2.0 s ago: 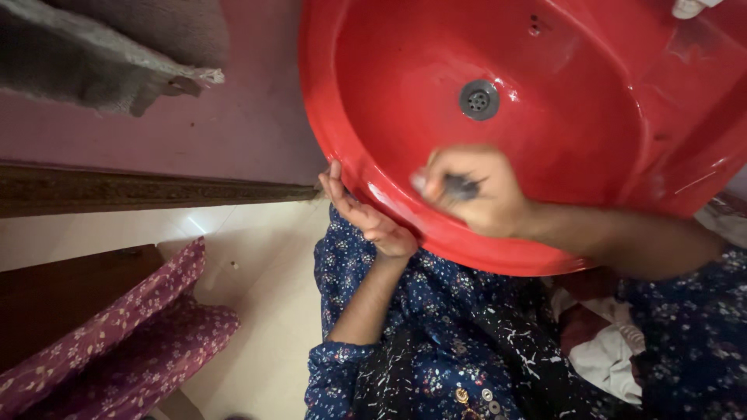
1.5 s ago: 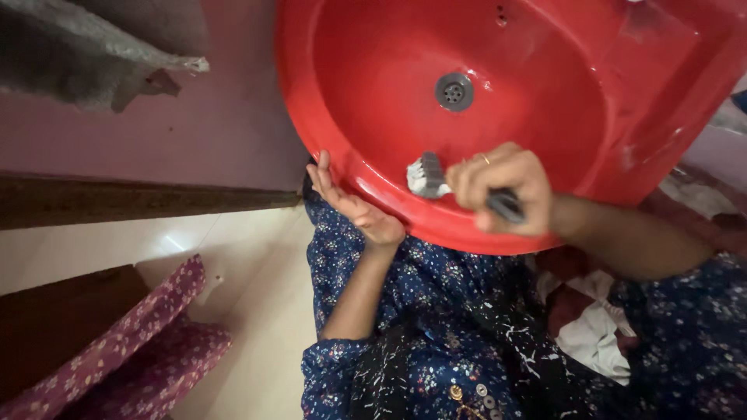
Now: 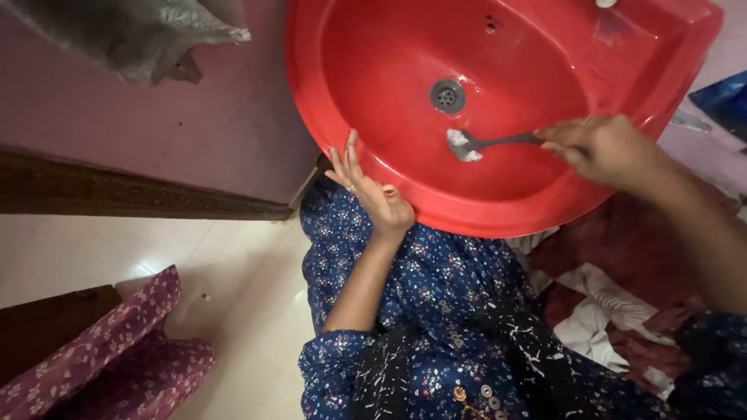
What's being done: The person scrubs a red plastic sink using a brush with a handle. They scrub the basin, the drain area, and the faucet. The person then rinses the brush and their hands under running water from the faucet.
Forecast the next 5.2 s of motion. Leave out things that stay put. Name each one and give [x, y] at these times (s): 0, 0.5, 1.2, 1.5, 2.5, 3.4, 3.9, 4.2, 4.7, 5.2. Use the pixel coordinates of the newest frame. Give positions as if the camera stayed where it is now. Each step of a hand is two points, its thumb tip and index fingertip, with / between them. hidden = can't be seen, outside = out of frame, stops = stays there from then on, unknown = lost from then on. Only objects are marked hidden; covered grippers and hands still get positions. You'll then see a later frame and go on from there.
grey scrub brush with white bristles: [504, 140] [472, 103] [470, 78] [452, 110] [493, 111] [460, 108] [416, 88] [446, 69] [454, 72] [444, 35]
left hand: [387, 186]/[346, 143] [393, 181]/[353, 140] [393, 177]/[360, 134] [392, 178]/[359, 134] [392, 182]/[366, 136] [395, 183]/[373, 136] [395, 184]/[371, 136] [391, 181]/[368, 136] [391, 180]/[367, 136] [390, 180]/[362, 134]
right hand: [548, 151]/[536, 131] [507, 103]/[500, 90] [484, 81]/[480, 69] [473, 109]/[462, 104] [521, 102]/[524, 108] [486, 114]/[481, 109] [451, 105]/[425, 81] [474, 71]/[451, 47] [469, 87]/[462, 72] [475, 61]/[455, 38]

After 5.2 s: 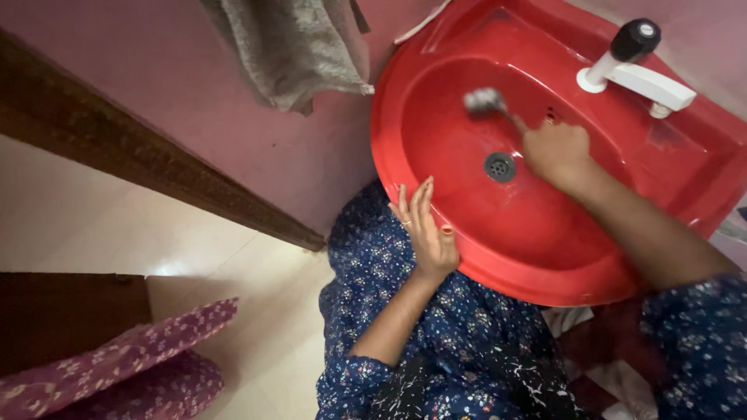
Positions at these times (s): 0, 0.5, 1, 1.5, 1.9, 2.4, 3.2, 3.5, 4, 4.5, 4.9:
grey scrub brush with white bristles: [508, 114] [460, 107] [439, 94] [527, 23] [509, 79] [568, 67] [530, 32] [498, 49] [482, 63] [598, 128] [524, 29]
right hand: [533, 140]/[517, 119] [497, 146]/[479, 119] [474, 128]/[461, 101] [541, 39]/[543, 31] [541, 92]/[541, 92] [580, 80]/[596, 94] [533, 53]/[536, 41] [529, 80]/[520, 58] [507, 106]/[497, 77] [597, 158]/[609, 137] [526, 52]/[530, 43]

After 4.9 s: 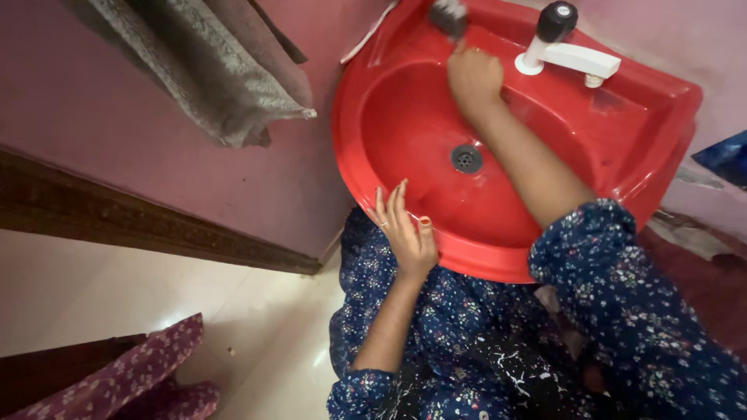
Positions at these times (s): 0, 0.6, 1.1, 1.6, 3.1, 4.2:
grey scrub brush with white bristles: [456, 34] [470, 34] [508, 64] [499, 10] [502, 22] [450, 11]
right hand: [464, 54]/[466, 45] [478, 55]/[483, 49] [520, 97]/[518, 67] [505, 49]/[507, 20] [513, 45]/[517, 37] [459, 40]/[461, 22]

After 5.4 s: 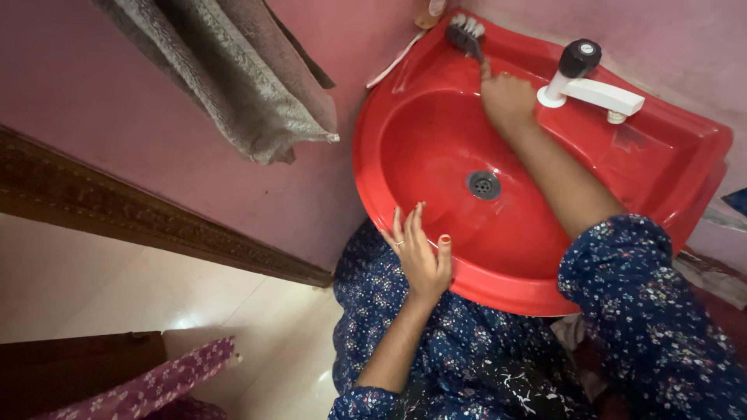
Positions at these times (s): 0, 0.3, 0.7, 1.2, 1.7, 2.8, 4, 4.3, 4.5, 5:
grey scrub brush with white bristles: [477, 52] [472, 62] [469, 57] [417, 112] [445, 58] [478, 49] [544, 90] [476, 49] [469, 64] [589, 144]
right hand: [494, 86]/[487, 58] [491, 95]/[482, 71] [485, 82]/[486, 78] [453, 143]/[433, 118] [471, 102]/[456, 73] [497, 78]/[490, 52] [551, 105]/[563, 111] [488, 74]/[492, 76] [468, 91]/[470, 90] [591, 173]/[601, 161]

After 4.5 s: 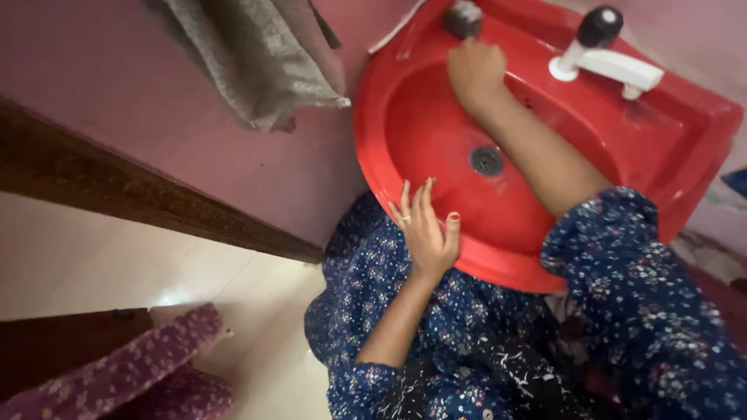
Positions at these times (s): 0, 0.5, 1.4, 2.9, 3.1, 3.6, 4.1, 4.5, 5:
grey scrub brush with white bristles: [467, 31] [590, 119] [571, 98] [661, 151] [627, 148] [582, 195] [669, 183] [656, 162] [656, 168]
left hand: [456, 212]/[427, 181] [450, 213]/[422, 181] [465, 198]/[439, 165] [463, 145]/[461, 115] [461, 202]/[460, 154] [466, 225]/[457, 166] [377, 241]/[392, 181] [412, 237]/[422, 182] [429, 235]/[437, 182]
right hand: [466, 62]/[467, 60] [591, 149]/[601, 137] [580, 134]/[584, 117] [664, 173]/[673, 179] [629, 174]/[644, 170] [598, 204]/[606, 202] [672, 226]/[690, 197] [667, 172]/[676, 181] [662, 174]/[658, 184]

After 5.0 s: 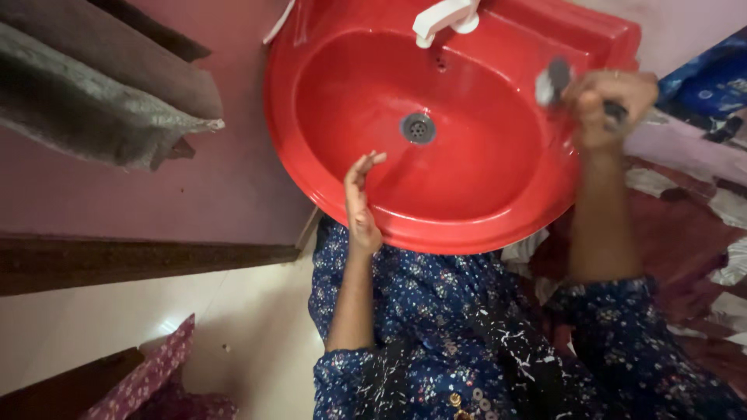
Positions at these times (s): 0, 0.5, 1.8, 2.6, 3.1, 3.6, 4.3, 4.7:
grey scrub brush with white bristles: [574, 90] [573, 72] [576, 83] [591, 82] [597, 88] [597, 113] [590, 135] [567, 35]
left hand: [360, 214]/[365, 155] [344, 199]/[354, 150] [360, 198]/[367, 151] [381, 194]/[375, 154] [389, 189]/[380, 157] [388, 182]/[382, 159] stops
right hand: [578, 95]/[583, 105] [622, 103]/[597, 111] [639, 87]/[609, 101] [626, 114]/[605, 112] [707, 122]/[654, 108] [691, 100]/[641, 94] [629, 147]/[611, 138] [627, 42]/[611, 43]

